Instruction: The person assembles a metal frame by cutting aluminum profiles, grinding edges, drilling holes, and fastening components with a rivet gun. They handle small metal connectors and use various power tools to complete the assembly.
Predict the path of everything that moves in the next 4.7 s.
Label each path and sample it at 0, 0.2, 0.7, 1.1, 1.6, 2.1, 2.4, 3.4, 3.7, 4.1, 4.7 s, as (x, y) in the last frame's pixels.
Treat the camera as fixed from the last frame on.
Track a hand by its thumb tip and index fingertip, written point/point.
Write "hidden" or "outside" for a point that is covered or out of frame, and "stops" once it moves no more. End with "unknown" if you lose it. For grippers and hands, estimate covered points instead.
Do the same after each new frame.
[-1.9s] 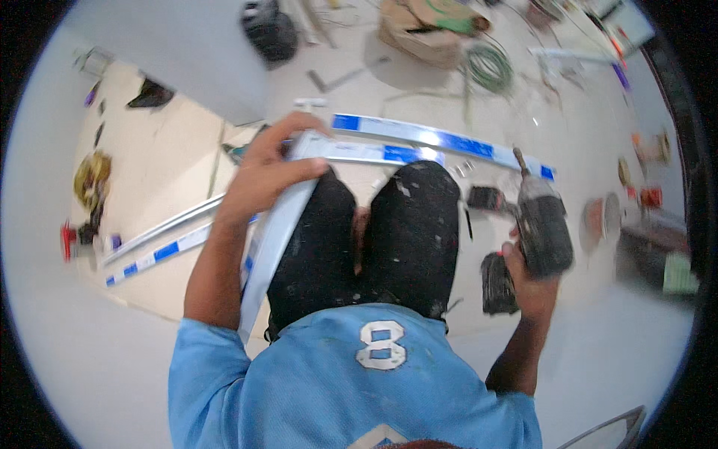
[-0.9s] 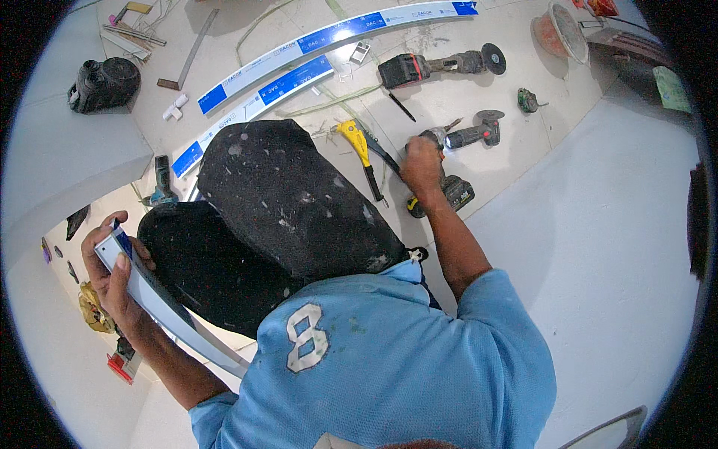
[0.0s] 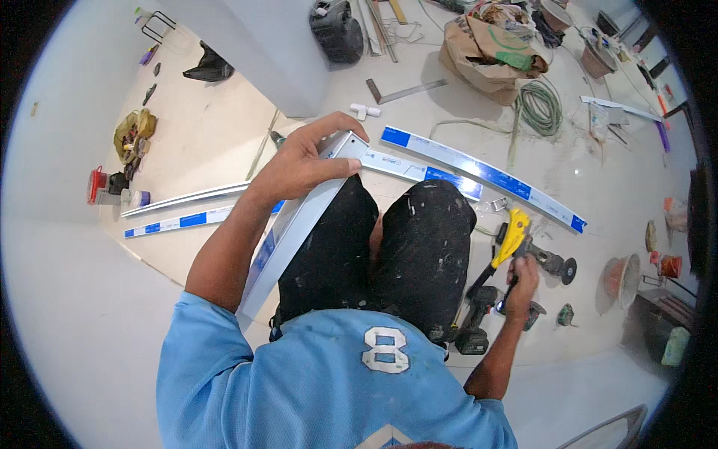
aluminum profile with blue-labeled film: (294, 228) (323, 221) (330, 219) (328, 223) (323, 215) (329, 214) (320, 225) (321, 179) (313, 174) (315, 177) (320, 177)
yellow hand rivet gun: (510, 247) (526, 226) (483, 203) (474, 202) (463, 200) (459, 215) (449, 243) (407, 266) (398, 260) stops
left hand: (360, 166)/(367, 141) (398, 169)/(407, 140) (414, 170)/(427, 140) (410, 166)/(421, 135) (407, 165)/(419, 134) (411, 174)/(436, 141) (397, 189)/(431, 150) (348, 202)/(351, 115) (344, 200)/(339, 118) (350, 203)/(337, 132) (357, 203)/(342, 135)
right hand: (509, 267)/(508, 272) (532, 252)/(537, 246) (496, 247)/(512, 231) (482, 250)/(500, 234) (472, 242)/(488, 229) (455, 257)/(476, 219) (446, 275)/(469, 222) (437, 259)/(449, 228) (430, 256)/(444, 226) (425, 258)/(432, 227) (426, 261)/(427, 230)

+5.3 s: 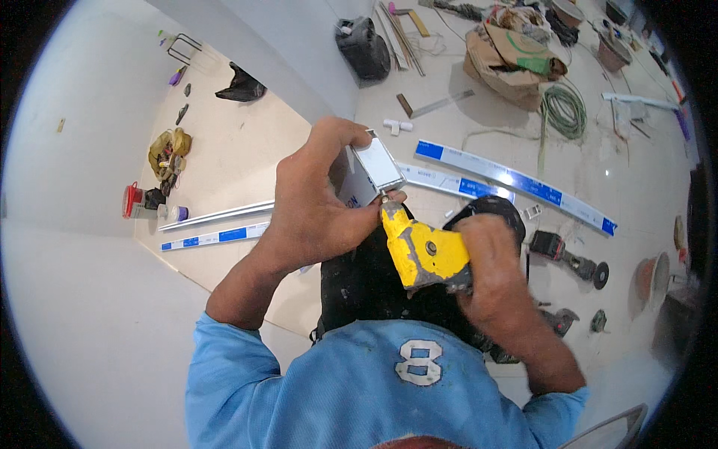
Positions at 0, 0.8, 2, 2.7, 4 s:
aluminum profile with blue-labeled film: (356, 182) (350, 169) (351, 170) (346, 219) (355, 222)
yellow hand rivet gun: (438, 255) (442, 221) (435, 223) (455, 218) (470, 218)
left hand: (393, 200)/(368, 140) (390, 182)/(356, 126) (389, 183)/(362, 130) (423, 176)/(408, 134) (427, 184)/(421, 141)
right hand: (458, 267)/(457, 235) (466, 217)/(465, 183) (438, 241)/(443, 198) (457, 239)/(474, 223) (453, 254)/(481, 237)

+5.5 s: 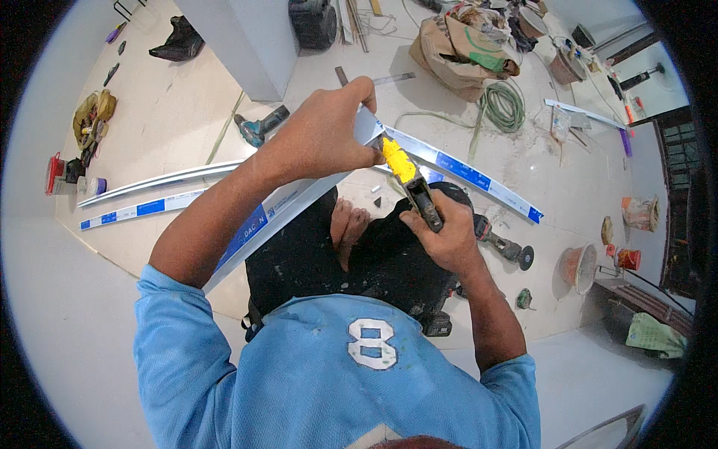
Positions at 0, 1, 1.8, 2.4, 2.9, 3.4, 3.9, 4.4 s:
aluminum profile with blue-labeled film: (289, 202) (286, 202) (286, 204) (287, 204) (285, 207) (285, 215) stops
yellow hand rivet gun: (413, 183) (429, 174) (422, 172) (422, 171) (424, 171) (421, 173) (427, 181) (417, 176)
left hand: (374, 156)/(366, 113) (372, 144)/(354, 106) (371, 147)/(354, 109) (368, 148)/(357, 109) (371, 152)/(362, 107) (364, 165)/(360, 111) stops
right hand: (405, 221)/(423, 209) (457, 263)/(459, 228) (418, 231)/(421, 207) (425, 232)/(440, 195) (422, 233)/(435, 199) (408, 217)/(424, 207) (450, 259)/(481, 202) (416, 244)/(428, 196)

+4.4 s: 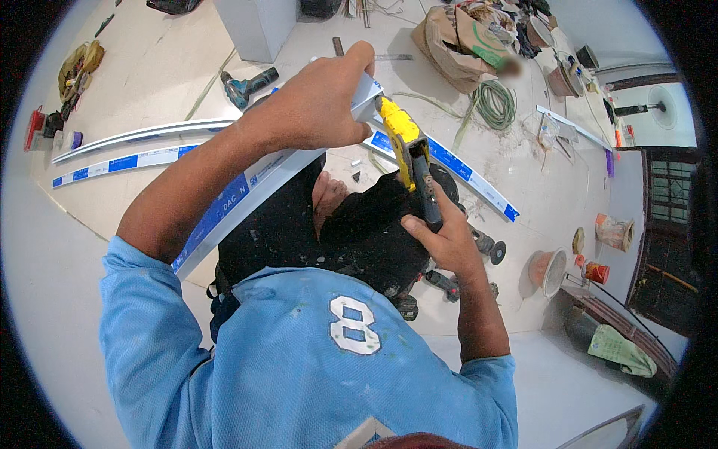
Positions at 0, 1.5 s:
aluminum profile with blue-labeled film: (267, 175) (271, 161)
left hand: (359, 128)/(366, 73) (358, 165)/(375, 74)
right hand: (402, 222)/(419, 175) (397, 262)/(405, 260)

